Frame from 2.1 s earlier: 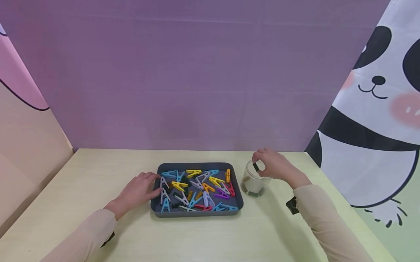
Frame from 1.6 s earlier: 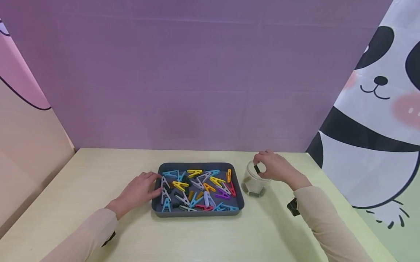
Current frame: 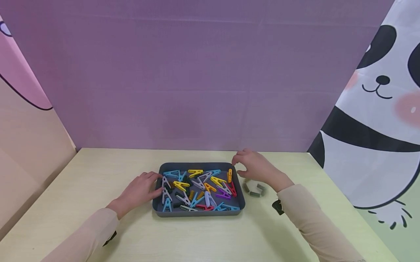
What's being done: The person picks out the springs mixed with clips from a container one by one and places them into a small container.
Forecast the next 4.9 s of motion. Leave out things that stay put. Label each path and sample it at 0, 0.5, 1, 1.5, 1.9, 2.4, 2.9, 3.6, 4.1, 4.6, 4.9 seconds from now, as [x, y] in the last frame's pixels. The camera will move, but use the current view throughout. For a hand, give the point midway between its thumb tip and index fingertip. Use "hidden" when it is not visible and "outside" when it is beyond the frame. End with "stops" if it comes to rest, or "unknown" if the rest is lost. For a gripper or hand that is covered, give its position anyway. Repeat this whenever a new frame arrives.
gold spring: [201, 195] [201, 195] [201, 195] [201, 195] [201, 195] [200, 195] [200, 195] [209, 187] [225, 175] [243, 166] [250, 164]
right hand: [242, 168] [227, 179] [215, 186] [209, 189] [208, 189] [209, 191] [209, 190] [219, 184] [236, 174] [254, 166] [261, 164]

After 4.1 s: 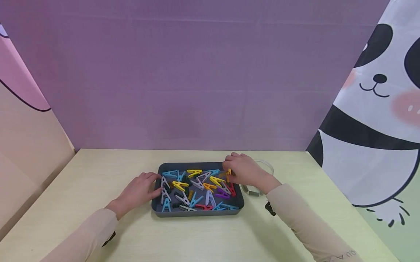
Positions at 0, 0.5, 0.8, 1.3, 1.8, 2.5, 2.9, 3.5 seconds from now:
gold spring: [224, 175] [242, 166] [249, 163] [252, 163] [254, 166] hidden hidden hidden
right hand: [235, 173] [253, 165] [260, 164] [263, 163] [265, 166] stops

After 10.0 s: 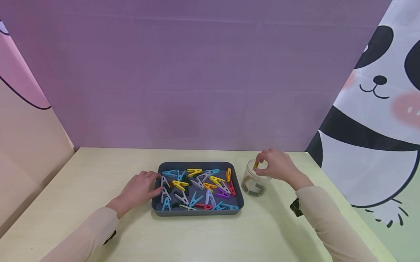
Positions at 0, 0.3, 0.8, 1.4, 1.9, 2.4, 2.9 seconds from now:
right hand: [262, 167] [262, 168] [262, 167] [262, 165] [259, 160] [243, 164] unknown

